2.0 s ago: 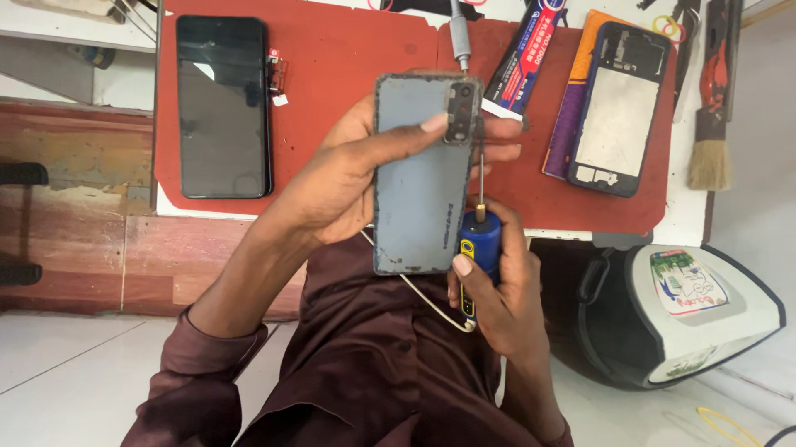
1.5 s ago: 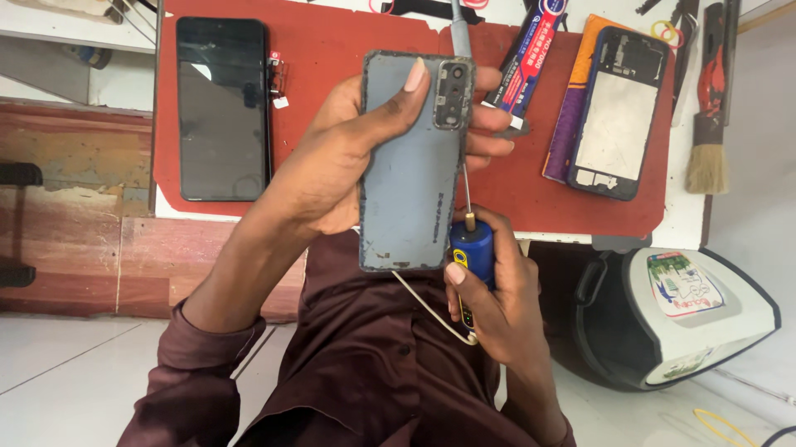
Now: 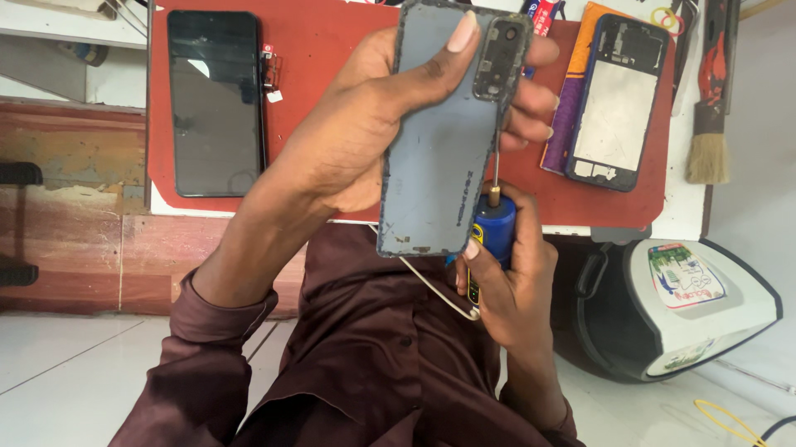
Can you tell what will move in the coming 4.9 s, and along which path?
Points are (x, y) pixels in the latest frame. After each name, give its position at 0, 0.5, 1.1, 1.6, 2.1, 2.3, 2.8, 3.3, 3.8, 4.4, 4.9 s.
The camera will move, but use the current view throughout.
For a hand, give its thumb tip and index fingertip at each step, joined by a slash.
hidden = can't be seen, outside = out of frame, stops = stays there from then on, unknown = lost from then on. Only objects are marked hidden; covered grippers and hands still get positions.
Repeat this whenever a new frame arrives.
gray-blue phone back cover: (449, 134) (445, 139) (433, 127) (428, 131) (436, 130) (433, 138) (433, 137) (428, 138) (427, 138) (428, 158) (429, 160)
blue corded rotary glue remover tool: (491, 241) (494, 239) (476, 258) (479, 254) (484, 248) (484, 248) (485, 245) (485, 252) (489, 255) (484, 252) (484, 249)
left hand: (461, 31)/(529, 58) (460, 38)/(526, 66) (492, 137)/(507, 54) (481, 143)/(500, 66) (487, 139)/(508, 57) (487, 142)/(505, 61) (486, 142)/(510, 59) (478, 146)/(504, 72) (471, 152)/(502, 67) (487, 95)/(507, 99) (475, 82)/(505, 104)
right hand: (467, 236)/(482, 193) (468, 231)/(486, 188) (455, 257)/(469, 206) (461, 254)/(466, 207) (467, 245)/(475, 199) (467, 246)/(473, 201) (464, 243)/(474, 201) (465, 249)/(473, 207) stops

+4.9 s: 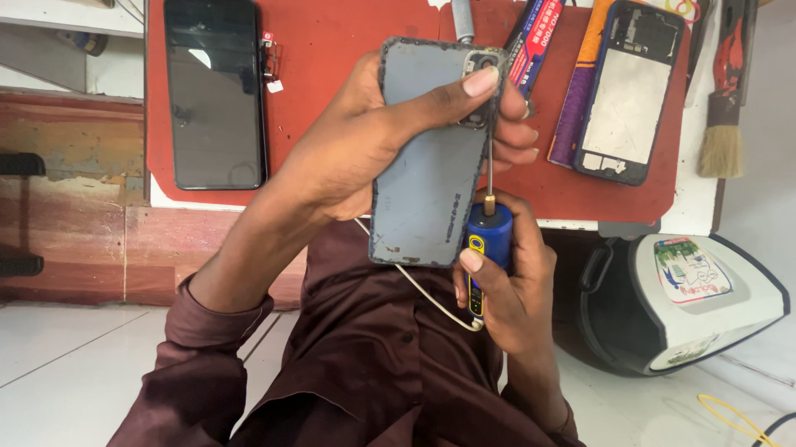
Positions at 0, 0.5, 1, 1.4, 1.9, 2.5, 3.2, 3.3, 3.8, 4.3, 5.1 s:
gray-blue phone back cover: (433, 156) (433, 165) (423, 154) (427, 158) (429, 163) (434, 167) (436, 176) (438, 177) (435, 180) (421, 195) hidden
blue corded rotary glue remover tool: (488, 247) (491, 246) (484, 253) (486, 245) (485, 240) (488, 236) (493, 235) (496, 235) (494, 234) (544, 219) (480, 241)
left hand: (481, 76)/(511, 99) (486, 86)/(512, 108) (470, 70)/(501, 95) (475, 75)/(502, 100) (471, 89)/(501, 108) (479, 95)/(507, 110) (484, 108)/(517, 122) (487, 111)/(518, 126) (488, 118)/(520, 123) (472, 127)/(513, 112) (501, 152)/(531, 130)
right hand: (466, 247)/(472, 206) (472, 245)/(477, 203) (462, 253)/(465, 211) (464, 244)/(471, 204) (465, 237)/(471, 197) (467, 234)/(477, 189) (473, 234)/(483, 187) (476, 236)/(485, 185) (474, 235)/(486, 186) (534, 210)/(554, 169) (505, 220)/(485, 180)

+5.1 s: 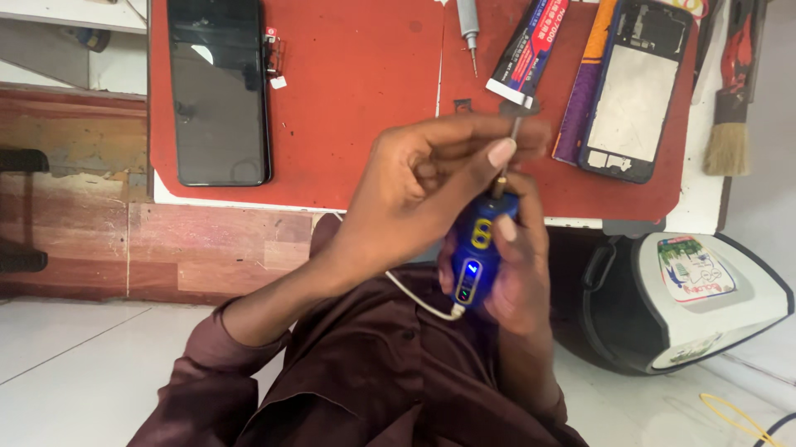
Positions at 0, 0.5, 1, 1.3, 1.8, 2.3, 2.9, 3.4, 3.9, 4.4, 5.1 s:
blue corded rotary glue remover tool: (481, 241) (466, 251) (457, 263) (488, 253) (496, 268) (503, 276) (493, 279) (492, 281) (509, 273) (504, 274) (496, 274)
left hand: (502, 150)/(533, 128) (502, 134)/(526, 143) (497, 133)/(519, 140) (501, 134)/(547, 140) (499, 145)/(530, 163) (529, 170)/(564, 181) (527, 178)/(561, 165) (523, 178)/(553, 166) (535, 161)/(577, 155) (529, 150)/(565, 159) (501, 183)/(536, 158)
right hand: (507, 220)/(487, 178) (494, 208)/(478, 179) (475, 235)/(467, 231) (534, 215)/(478, 211) (533, 228)/(486, 252) (545, 240)/(502, 272) (531, 243)/(496, 238) (529, 244)/(483, 241) (554, 235)/(506, 269) (541, 233)/(496, 264) (531, 232)/(473, 247)

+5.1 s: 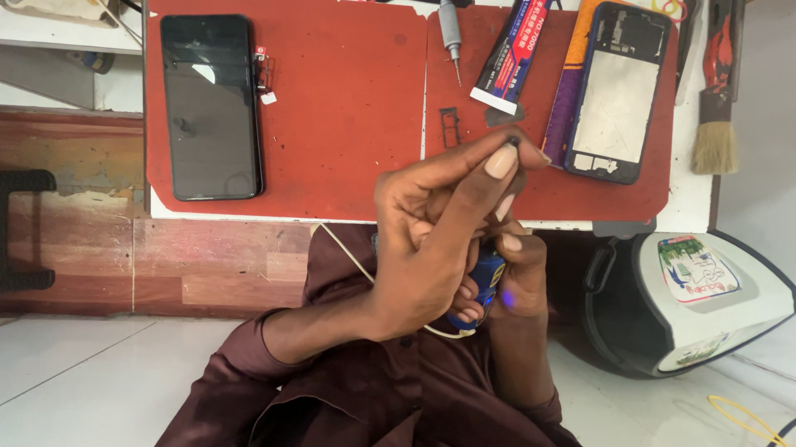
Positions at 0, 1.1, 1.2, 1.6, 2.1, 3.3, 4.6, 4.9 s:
gray-blue phone back cover: hidden (420, 257) (420, 257) (420, 257) (450, 250) (375, 125) (381, 192) (386, 192)
blue corded rotary glue remover tool: (484, 281) (501, 263) (499, 261) (525, 263) (540, 334) (502, 316) (450, 281) (449, 278)
left hand: (482, 193)/(515, 168) (731, 440)/(766, 392) (737, 439)/(764, 406) (666, 446)/outside (440, 259)/(431, 252) (389, 133)/(402, 53) (427, 139)/(453, 120) (427, 138)/(454, 116)
right hand: (515, 239)/(461, 255) (557, 217)/(513, 227) (552, 214)/(509, 224) (593, 222)/(550, 227) (613, 361)/(561, 322) (486, 316)/(499, 257) (441, 278)/(429, 208) (439, 274)/(431, 213)

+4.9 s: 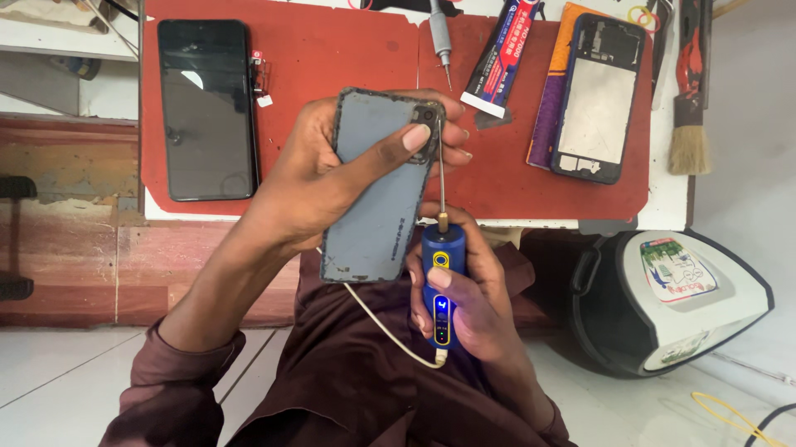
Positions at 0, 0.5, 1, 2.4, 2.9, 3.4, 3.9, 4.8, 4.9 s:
gray-blue phone back cover: (379, 186) (382, 186) (389, 194) (383, 193) (381, 196) (390, 197) (382, 197) (364, 280) (375, 264)
blue corded rotary glue remover tool: (443, 274) (442, 267) (444, 266) (447, 269) (449, 269) (453, 268) (456, 268) (488, 246) (504, 246)
left hand: (421, 132)/(446, 112) (447, 160)/(457, 116) (451, 165)/(458, 127) (446, 168)/(457, 127) (446, 168)/(455, 131) (450, 170)/(463, 132) (444, 173)/(454, 136) (437, 207)/(464, 109) (373, 131)/(450, 113)
right hand: (433, 271)/(423, 211) (426, 265)/(426, 207) (427, 263)/(433, 209) (430, 265)/(435, 221) (430, 264)/(432, 223) (431, 261)/(438, 219) (432, 261)/(436, 218) (453, 228)/(486, 191) (486, 228)/(512, 187)

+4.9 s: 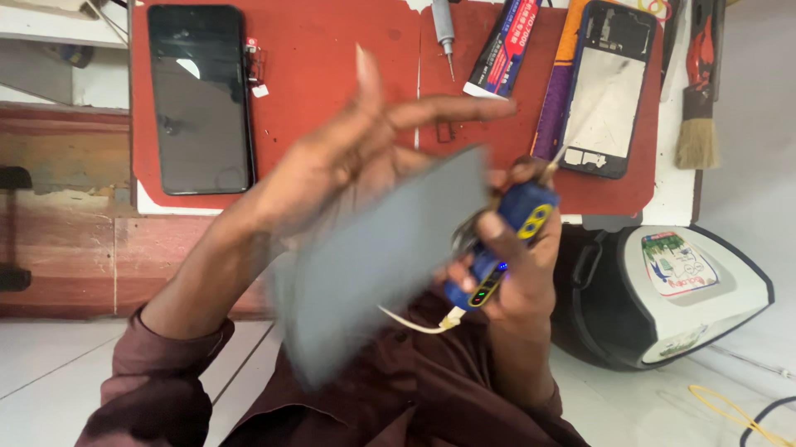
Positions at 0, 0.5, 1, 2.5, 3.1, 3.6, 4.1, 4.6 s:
gray-blue phone back cover: (377, 258) (332, 69) (375, 48) (317, 37) (293, 49) (278, 57) (278, 61) (272, 67)
blue corded rotary glue remover tool: (509, 241) (463, 254) (424, 290) (429, 291) (434, 288) (425, 290) (419, 289) (417, 291)
left hand: (376, 121)/(454, 103) (387, 62)/(457, 74) outside/(430, 80) (364, 20)/(419, 71) (337, 39)/(401, 64) (334, 46)/(407, 64) (344, 64)/(405, 66) (351, 66)/(394, 59)
right hand: (491, 222)/(517, 180) (435, 247)/(457, 203) (403, 297)/(394, 253) (409, 297)/(397, 253) (413, 296)/(405, 249) (403, 299)/(391, 251) stops

